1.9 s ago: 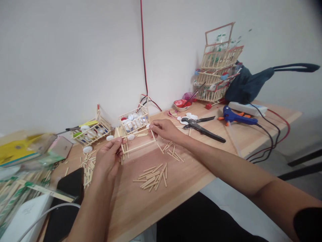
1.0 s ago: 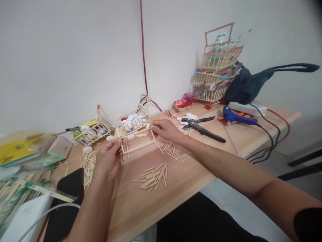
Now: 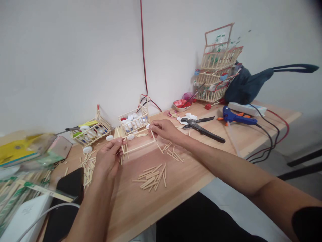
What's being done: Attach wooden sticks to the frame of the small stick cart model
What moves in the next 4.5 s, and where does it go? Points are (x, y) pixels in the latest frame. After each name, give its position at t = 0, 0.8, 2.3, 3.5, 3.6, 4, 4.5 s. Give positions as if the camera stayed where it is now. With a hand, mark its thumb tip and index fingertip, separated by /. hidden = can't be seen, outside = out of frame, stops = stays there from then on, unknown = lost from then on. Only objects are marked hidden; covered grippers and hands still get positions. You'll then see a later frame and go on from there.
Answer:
left hand: (126, 139)/(124, 140) (126, 140)/(124, 141) (131, 141)/(130, 142) stops
right hand: (150, 127)/(153, 135) (148, 125)/(149, 135) (148, 134)/(147, 138) stops

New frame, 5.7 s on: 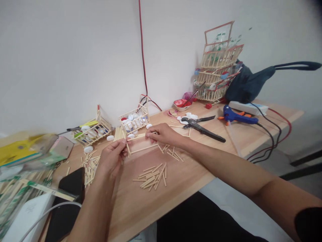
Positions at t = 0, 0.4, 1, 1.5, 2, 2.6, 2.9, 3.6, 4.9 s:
left hand: (130, 141)/(129, 140) (130, 142)/(129, 142) (131, 141)/(130, 143) (132, 143)/(130, 141) (132, 145)/(127, 142) (133, 146)/(130, 144) (135, 146)/(131, 145) (131, 139)/(129, 139) (125, 136)/(126, 132)

